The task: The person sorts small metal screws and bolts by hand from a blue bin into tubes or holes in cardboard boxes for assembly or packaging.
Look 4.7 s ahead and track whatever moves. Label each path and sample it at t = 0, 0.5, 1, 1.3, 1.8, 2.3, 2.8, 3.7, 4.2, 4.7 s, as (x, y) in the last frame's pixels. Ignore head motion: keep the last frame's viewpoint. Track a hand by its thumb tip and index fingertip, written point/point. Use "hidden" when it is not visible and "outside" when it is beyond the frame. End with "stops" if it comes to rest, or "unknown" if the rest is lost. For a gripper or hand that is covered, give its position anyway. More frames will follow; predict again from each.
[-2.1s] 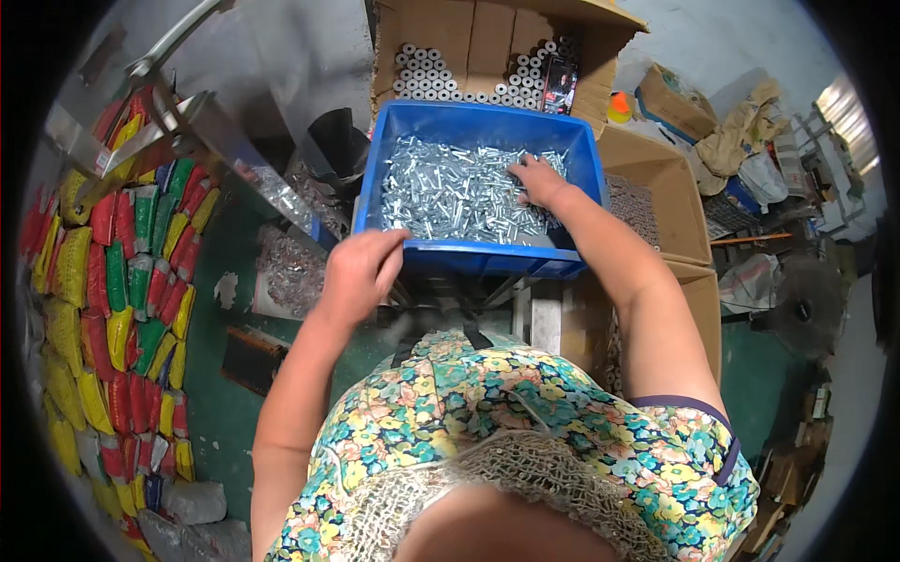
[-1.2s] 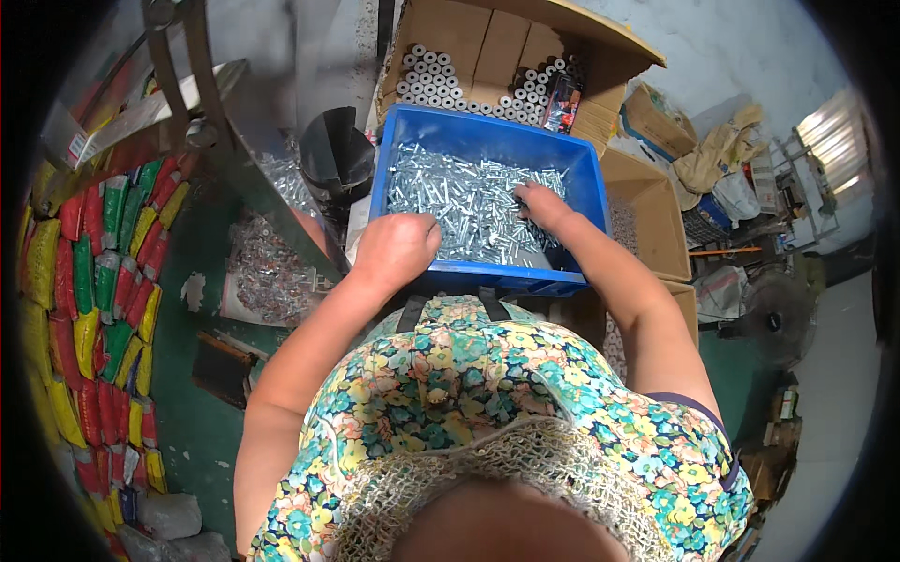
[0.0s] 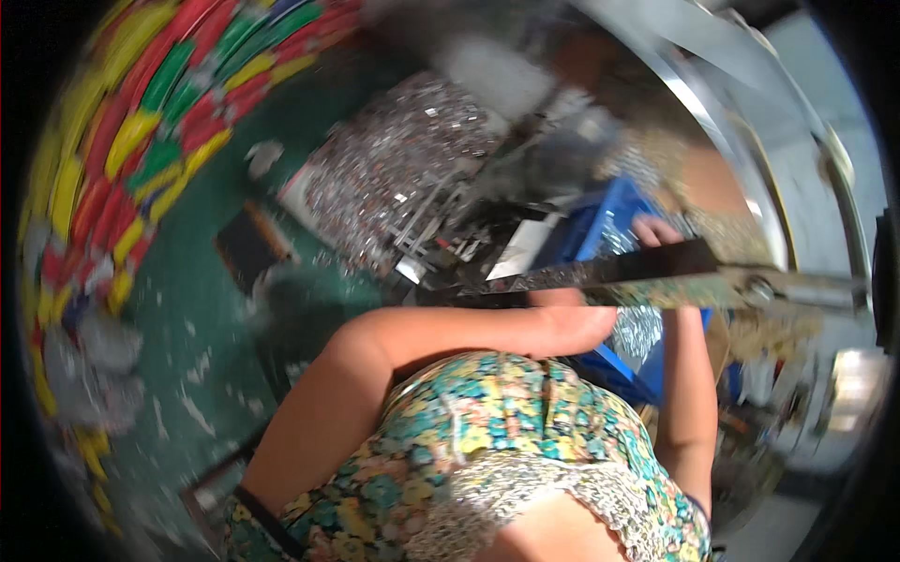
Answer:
handful of small screws and metal rings: (668, 316) (686, 347) (652, 412) (636, 437) (615, 466) (640, 433) (666, 390) hidden hidden hidden
left hand: (597, 327)/(594, 329) (597, 316)/(583, 315) (580, 276)/(568, 265) (561, 250)/(548, 237) (564, 265)/(549, 262) (558, 273)/(544, 271) (580, 292)/(565, 295) (597, 307)/(589, 300) (580, 274)/(569, 265) (593, 298)/(586, 288)
right hand: (640, 235)/(638, 227) (695, 340)/(691, 330) (617, 479)/(612, 481) (607, 459)/(611, 460) (616, 472)/(612, 472) (652, 355)/(649, 356) (671, 381)/(668, 379) (689, 220)/(697, 208) (403, 186)/(375, 141) unknown

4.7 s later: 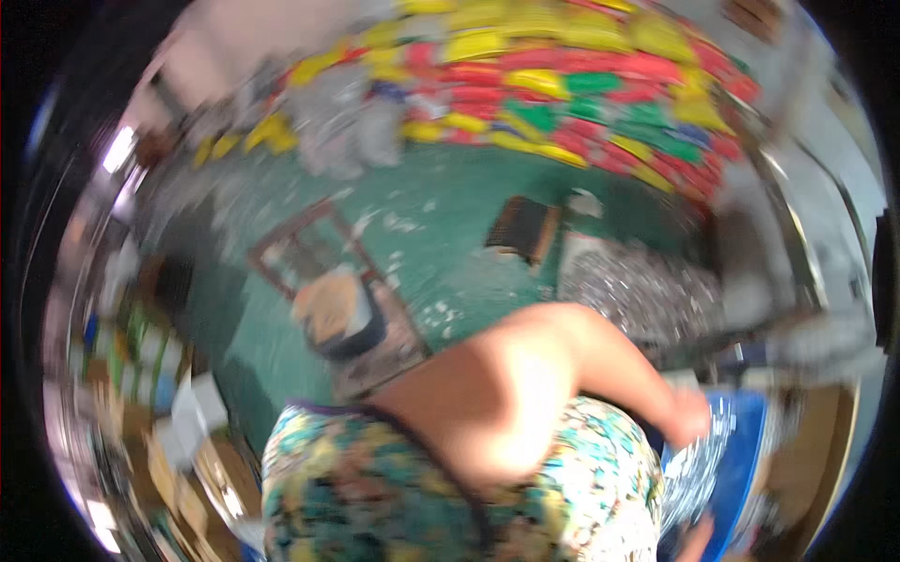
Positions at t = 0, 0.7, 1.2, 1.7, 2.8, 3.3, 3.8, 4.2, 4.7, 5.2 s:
handful of small screws and metal rings: hidden (704, 483) (701, 442) (697, 451) outside hidden hidden hidden outside hidden
left hand: (682, 437)/(682, 428) (692, 416)/(684, 406) (688, 418)/(679, 409) (684, 424)/(675, 416) (690, 393)/(686, 383) (695, 379)/(687, 367) (686, 380)/(678, 366) (685, 385)/(675, 375) (680, 395)/(673, 387) (674, 427)/(671, 420)

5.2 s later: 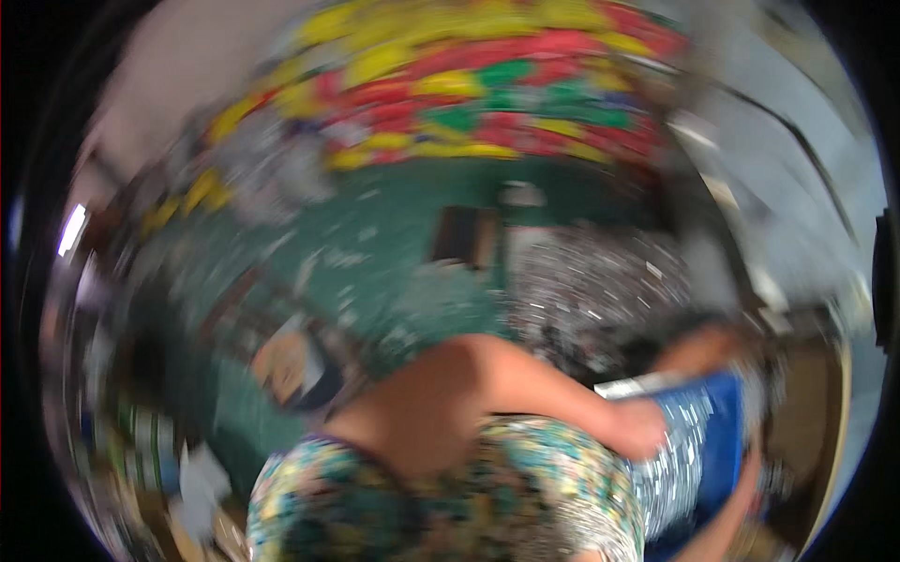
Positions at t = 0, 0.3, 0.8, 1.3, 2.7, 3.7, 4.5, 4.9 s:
left hand: (639, 454)/(635, 447) (663, 438)/(659, 429) (652, 421)/(649, 411) (659, 456)/(662, 442) (653, 425)/(643, 416) (646, 460)/(653, 446) (667, 472)/(667, 459) (638, 446)/(633, 437)
right hand: (730, 413)/(736, 392) (721, 352)/(720, 333) (751, 324)/(753, 318) (755, 371)/(758, 358) (692, 480)/(700, 467) (681, 477)/(697, 460) (710, 442)/(716, 434) (733, 384)/(738, 380)

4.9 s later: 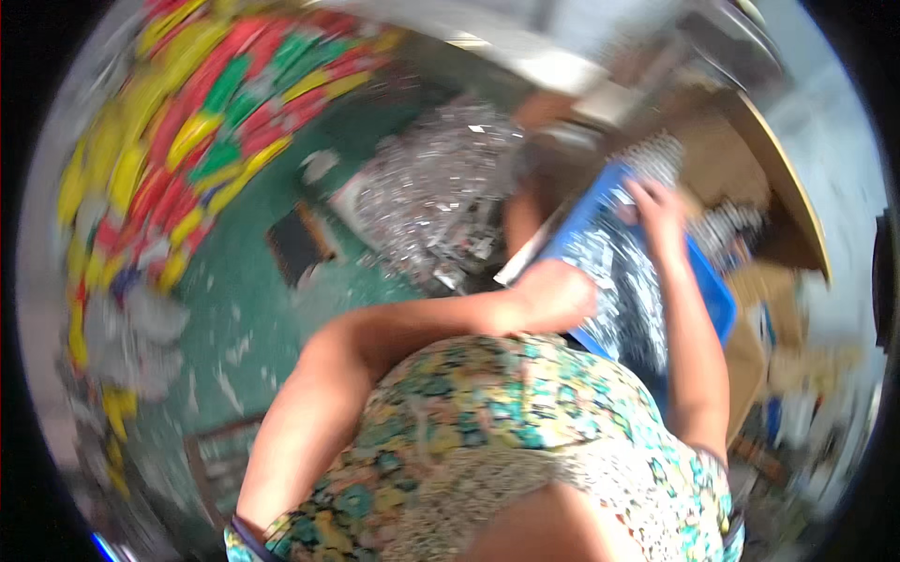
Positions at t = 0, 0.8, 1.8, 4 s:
left hand: (586, 311)/(574, 306) (590, 283)/(577, 277) (568, 278)/(551, 279) (563, 317)/(556, 312)
right hand: (633, 196)/(635, 188) (630, 476)/(630, 474) (694, 415)/(691, 412) (611, 190)/(615, 172)

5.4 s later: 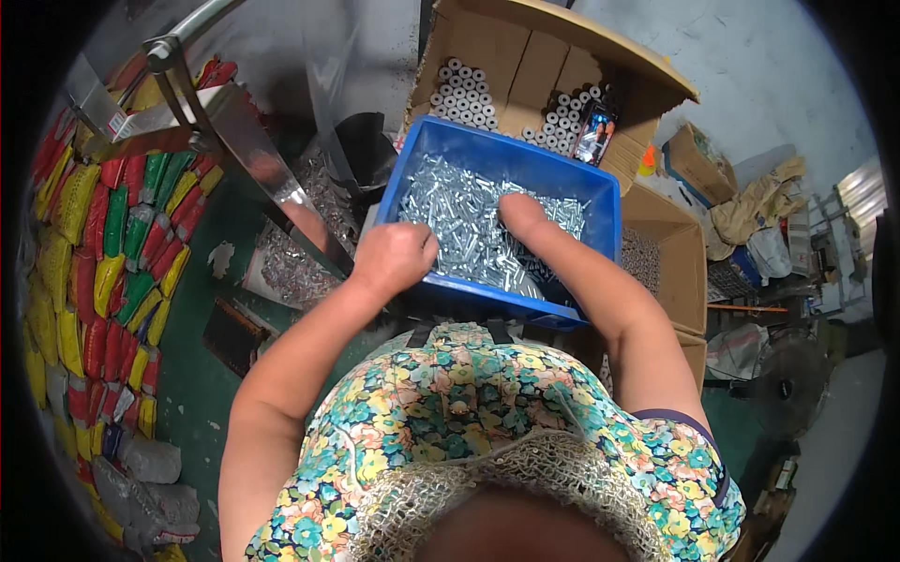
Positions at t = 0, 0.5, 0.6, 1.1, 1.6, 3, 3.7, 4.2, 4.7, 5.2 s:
handful of small screws and metal rings: hidden (483, 198) (450, 190) (465, 160) hidden (677, 316) (584, 151) (424, 85) hidden hidden
left hand: (432, 237)/(419, 246) (434, 239)/(421, 248) (437, 241)/(424, 250) (430, 245)/(417, 251) (410, 225)/(398, 228) (408, 238)/(394, 244) (413, 228)/(401, 234) (424, 216)/(412, 224) (416, 197)/(401, 202) (415, 194)/(402, 196)
right hand: (503, 215)/(508, 214) (473, 176)/(475, 188) (442, 164)/(444, 178) (470, 149)/(462, 142) (623, 396)/(624, 400) (685, 307)/(677, 316) (584, 154)/(584, 142) (413, 88)/(432, 85) (528, 315)/(513, 276) (560, 254)/(557, 245)

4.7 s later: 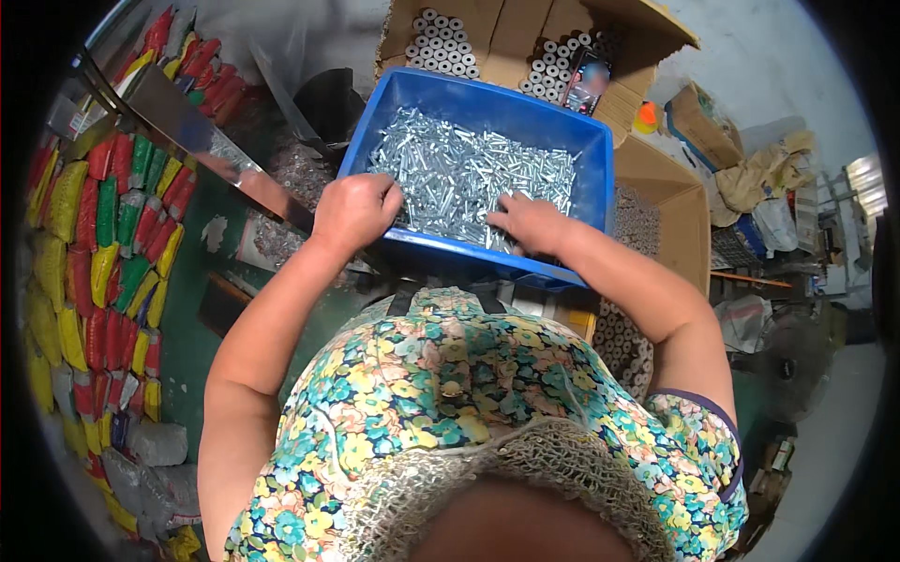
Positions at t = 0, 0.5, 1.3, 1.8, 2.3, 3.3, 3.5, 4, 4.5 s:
handful of small screws and metal rings: hidden (522, 178) hidden hidden hidden hidden (589, 381) (640, 369) (602, 237)
left hand: (396, 189)/(383, 198) (394, 187)/(382, 192) (403, 195)/(394, 206) (428, 223)/(425, 220) (488, 188)/(480, 188) (363, 171)/(352, 172) (351, 166)/(343, 168) (324, 180)/(314, 188) (308, 197)/(300, 204)
right hand: (518, 251)/(495, 223) (528, 188)/(523, 182) (504, 169)/(514, 167) (519, 145)/(521, 147) (495, 115)/(501, 115) (596, 389)/(596, 393) (581, 385)/(590, 387) (644, 346)/(640, 342) (624, 314)/(632, 311)

